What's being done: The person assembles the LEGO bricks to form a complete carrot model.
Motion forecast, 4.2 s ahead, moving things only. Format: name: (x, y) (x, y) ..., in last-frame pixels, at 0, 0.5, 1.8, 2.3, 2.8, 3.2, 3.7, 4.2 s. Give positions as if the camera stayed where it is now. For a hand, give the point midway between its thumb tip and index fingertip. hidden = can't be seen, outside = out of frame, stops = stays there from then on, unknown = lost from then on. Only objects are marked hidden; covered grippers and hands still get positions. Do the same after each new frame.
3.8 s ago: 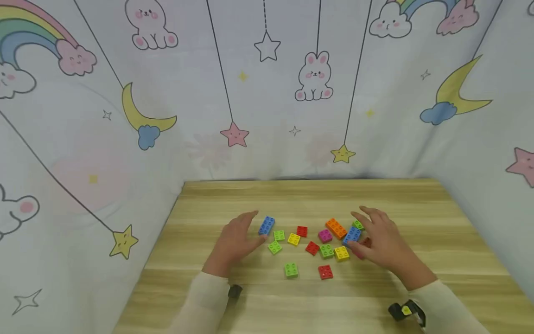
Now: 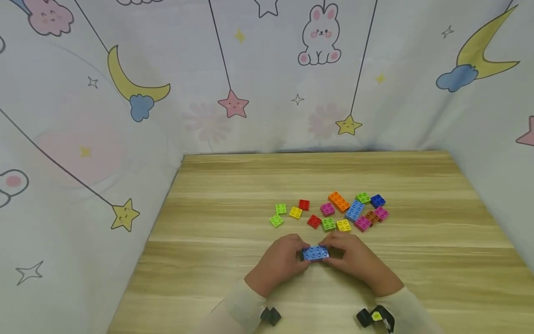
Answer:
right hand: (315, 253) (315, 253) (318, 251) (318, 253) (315, 253) (313, 252) (351, 209) (349, 207)

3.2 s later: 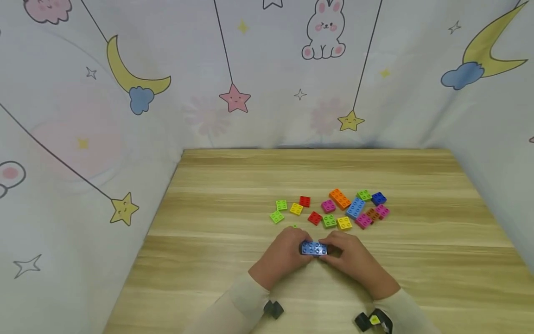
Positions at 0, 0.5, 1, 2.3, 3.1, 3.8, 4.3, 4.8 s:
long light blue brick: (355, 208) (355, 208) (357, 207) (325, 245) stops
right hand: (314, 249) (352, 207) (350, 205) (316, 245) (312, 244) (329, 214) (332, 196) (333, 199)

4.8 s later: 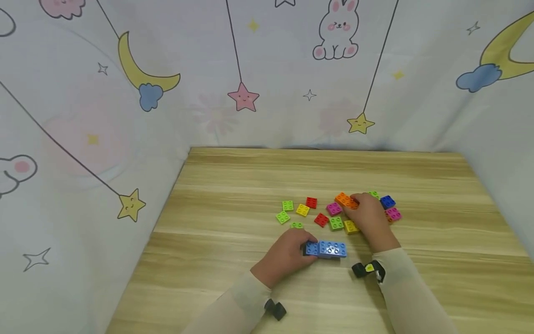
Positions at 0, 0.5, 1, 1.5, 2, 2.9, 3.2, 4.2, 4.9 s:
long orange brick: (346, 201) (347, 202) (346, 197) (311, 235) (308, 242) stops
right hand: (341, 202) (343, 203) (340, 200) (310, 236) (305, 245) (305, 247) (312, 244) (347, 223) (346, 224)

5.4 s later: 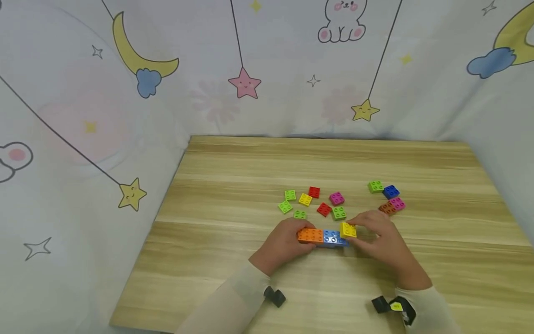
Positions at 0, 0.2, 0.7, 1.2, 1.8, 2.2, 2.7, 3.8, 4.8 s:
magenta square brick: (378, 217) (378, 217) (378, 217) (378, 217) (378, 217) (379, 219) (375, 218) (332, 234) (332, 236)
right hand: (341, 230) (338, 234) (337, 229) (335, 232) (336, 230) (371, 218) (368, 216) (326, 234) (325, 235)

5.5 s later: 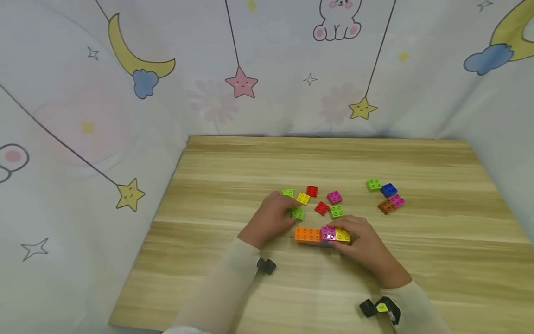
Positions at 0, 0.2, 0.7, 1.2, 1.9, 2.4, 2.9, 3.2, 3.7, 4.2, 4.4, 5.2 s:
lime green square brick: (298, 213) (297, 213) (313, 231) (314, 234) (313, 232) (313, 232) (316, 237) (318, 238) (321, 234) (318, 229) stops
lime green square brick: (336, 212) (336, 212) (336, 212) (336, 212) (336, 212) (336, 212) (336, 212) (338, 212) (324, 202) (304, 228) stops
left hand: (294, 212) (295, 212) (309, 232) (312, 234) (293, 215) (281, 205) (321, 206) (334, 211) (318, 204) (297, 227) (300, 228) (302, 223)

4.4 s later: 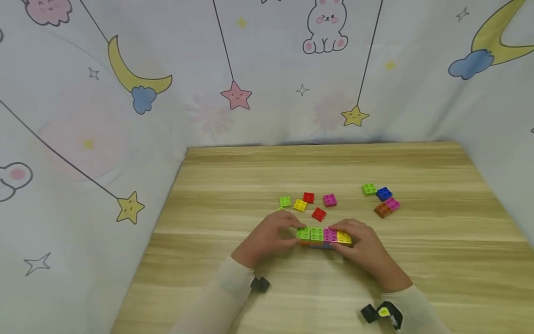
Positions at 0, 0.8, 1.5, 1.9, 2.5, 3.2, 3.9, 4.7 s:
magenta square brick: (392, 204) (392, 204) (392, 204) (392, 204) (392, 204) (394, 206) (335, 229) (335, 230)
right hand: (323, 235) (324, 234) (324, 234) (323, 234) (339, 219) (384, 205) (331, 229) (328, 232)

